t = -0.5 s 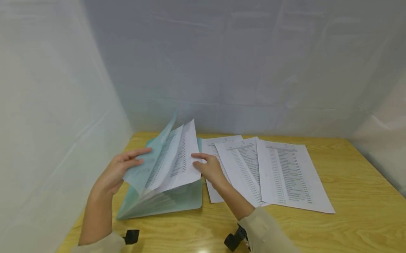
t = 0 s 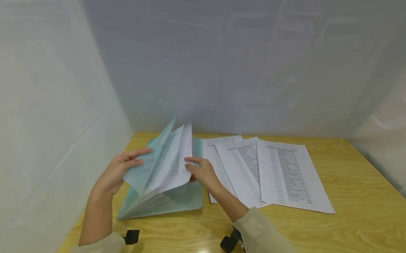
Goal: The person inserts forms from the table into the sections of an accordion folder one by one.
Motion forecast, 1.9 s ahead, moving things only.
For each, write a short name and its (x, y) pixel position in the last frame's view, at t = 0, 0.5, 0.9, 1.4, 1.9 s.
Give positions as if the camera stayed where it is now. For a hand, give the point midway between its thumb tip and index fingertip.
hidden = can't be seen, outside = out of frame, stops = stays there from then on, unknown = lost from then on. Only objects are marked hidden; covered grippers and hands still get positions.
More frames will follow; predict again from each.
right hand: (181, 160) (174, 166) stops

